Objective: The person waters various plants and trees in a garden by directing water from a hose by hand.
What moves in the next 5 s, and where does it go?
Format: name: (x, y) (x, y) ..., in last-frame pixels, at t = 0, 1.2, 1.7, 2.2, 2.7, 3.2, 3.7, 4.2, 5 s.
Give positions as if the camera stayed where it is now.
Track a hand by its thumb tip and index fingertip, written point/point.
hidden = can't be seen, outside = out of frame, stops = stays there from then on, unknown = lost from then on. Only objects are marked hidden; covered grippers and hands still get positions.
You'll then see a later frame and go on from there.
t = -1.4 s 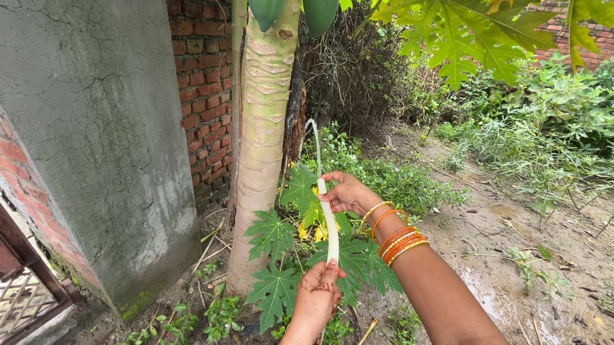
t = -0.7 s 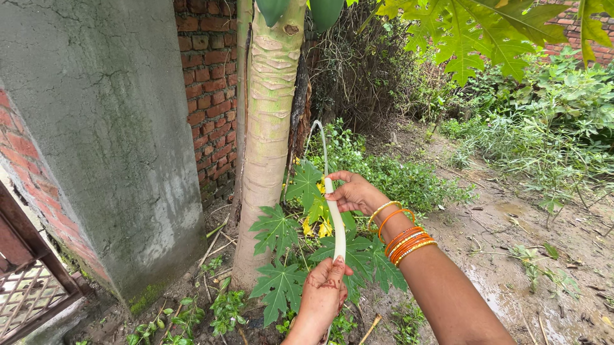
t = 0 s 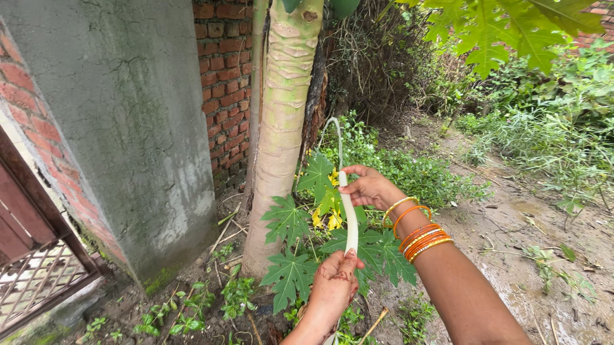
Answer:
white garden hose: (352, 228) (352, 229) (352, 226) (346, 227) (339, 226) (303, 225) (242, 224) (190, 196) (218, 159)
left hand: (353, 253)/(360, 268) (349, 248)/(357, 264) (350, 246)/(355, 263) (343, 247)/(348, 262) (332, 245)/(337, 263) (295, 244)/(299, 263) (227, 254)/(232, 278) (154, 235)/(145, 248) (190, 165)/(181, 186)
right hand: (341, 190)/(340, 173) (351, 191)/(352, 177) (349, 187)/(351, 172) (347, 186)/(351, 171) (344, 187)/(349, 173) (320, 178)/(326, 162) (265, 167)/(270, 155) (232, 143)/(235, 144) (252, 129)/(264, 122)

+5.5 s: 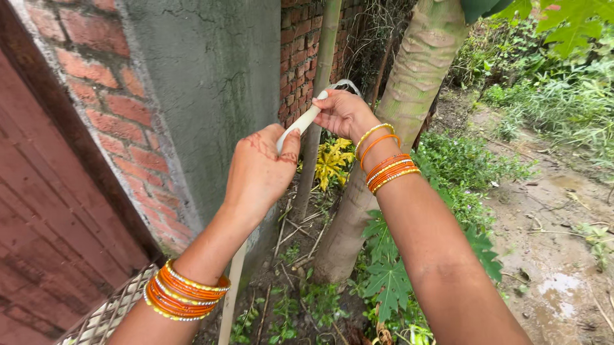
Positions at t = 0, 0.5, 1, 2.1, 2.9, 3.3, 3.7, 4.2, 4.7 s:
white garden hose: (296, 127) (306, 130) (294, 200) (310, 225) (299, 230) (300, 175) (301, 79) (312, 100) (315, 200)
left hand: (295, 132)/(283, 150) (291, 133)/(282, 141) (273, 213)/(272, 226) (296, 241)/(296, 252) (280, 248)/(280, 261) (275, 183)/(269, 199) (274, 78)/(260, 79) (278, 104)/(267, 114) (298, 211)/(306, 230)
right hand: (318, 99)/(325, 91) (319, 104)/(321, 100) (316, 158)/(326, 146) (327, 188)/(337, 177) (317, 196)/(329, 184) (332, 148)/(342, 137) (355, 68)/(354, 64) (365, 70)/(354, 80) (327, 170)/(336, 157)

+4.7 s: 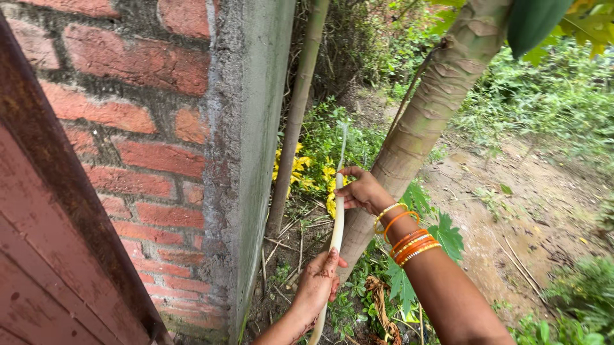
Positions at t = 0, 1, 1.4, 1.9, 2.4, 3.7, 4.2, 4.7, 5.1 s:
white garden hose: (338, 230) (324, 261) (317, 275) (312, 293) (315, 277) (320, 268) (316, 270) stops
left hand: (333, 250)/(345, 269) (322, 278)/(334, 302) (311, 294)/(323, 319) (306, 308)/(319, 337) (306, 295)/(319, 323) (311, 289)/(324, 316) (306, 290)/(319, 315) stops
right hand: (337, 192)/(339, 175) (317, 228)/(320, 214) (311, 245)/(316, 232) (305, 262)/(307, 250) (314, 235)/(320, 219) (317, 230)/(323, 212) stops

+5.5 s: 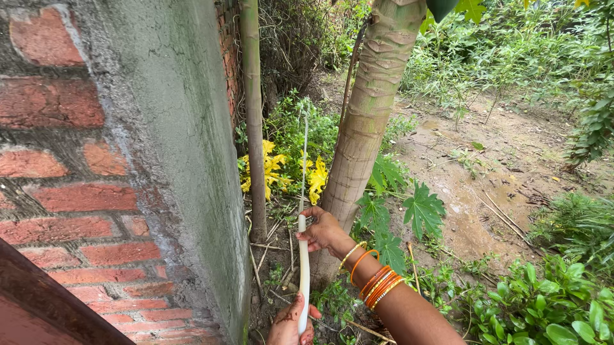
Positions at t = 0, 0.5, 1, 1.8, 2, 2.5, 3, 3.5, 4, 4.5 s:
white garden hose: (304, 273) (305, 274) (303, 248) (305, 206) (302, 235) (305, 234) (318, 245) (317, 247) (312, 247) (306, 246)
left hand: (298, 294)/(316, 317) (299, 296)/(318, 319) (296, 267)/(317, 287) (299, 224)/(318, 241) (297, 251)/(315, 266) (303, 258)/(323, 268) (316, 265)/(334, 276) (314, 266)/(332, 278) (309, 268)/(326, 278) (303, 267)/(321, 278)
right hand: (297, 235)/(301, 216) (298, 235)/(300, 215) (299, 205)/(302, 187) (303, 161)/(302, 147) (300, 197)/(301, 184) (291, 191)/(293, 172) (307, 218)/(306, 202) (304, 218)/(303, 202) (302, 214)/(302, 198) (295, 210)/(294, 194)

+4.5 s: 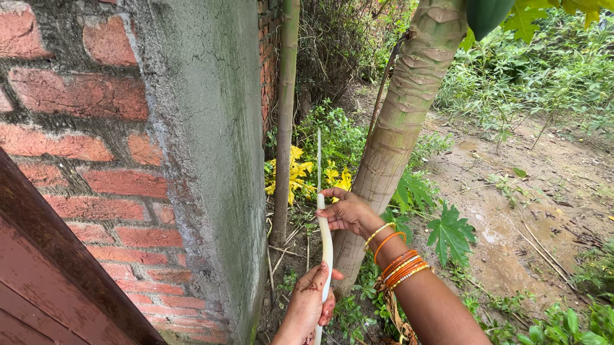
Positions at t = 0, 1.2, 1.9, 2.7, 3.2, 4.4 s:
white garden hose: (327, 246) (314, 249) stops
left hand: (323, 265)/(339, 279) (310, 268)/(327, 282) (311, 267)/(328, 281) (311, 268)/(329, 281) (311, 267)/(327, 280) (307, 269)/(324, 282)
right hand: (319, 211)/(319, 195) (305, 215)/(307, 198) (306, 214)/(307, 199) (308, 214)/(310, 199) (307, 214)/(309, 200) (304, 216)/(306, 202)

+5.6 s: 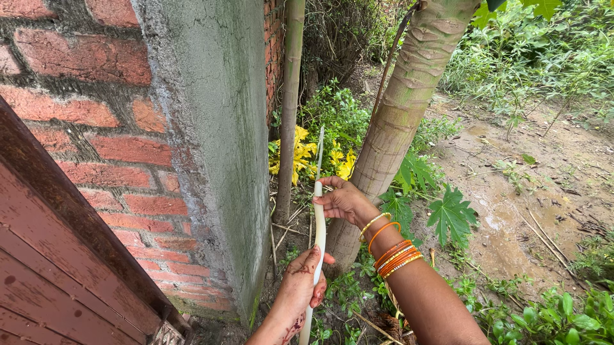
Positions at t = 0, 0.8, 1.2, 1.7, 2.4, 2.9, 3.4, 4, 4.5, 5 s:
white garden hose: (320, 230) (313, 237) (304, 238) (295, 240) (288, 241) (290, 239) (299, 234) (300, 254) (297, 270) (289, 278)
left hand: (317, 249)/(333, 264) (309, 255)/(326, 269) (299, 256)/(316, 270) (289, 257)/(306, 271) (283, 260)/(300, 273) (285, 260)/(302, 272) (293, 256)/(310, 270) (292, 272)/(307, 287) (289, 284)/(303, 300) (282, 293)/(298, 308)
right hand: (314, 197)/(317, 185) (310, 206)/(313, 193) (301, 208)/(304, 195) (290, 211)/(295, 197) (283, 210)/(287, 195) (285, 207)/(290, 192) (295, 201)/(299, 187) (299, 223)/(304, 210) (295, 244)/(301, 232) (287, 252)/(292, 238)

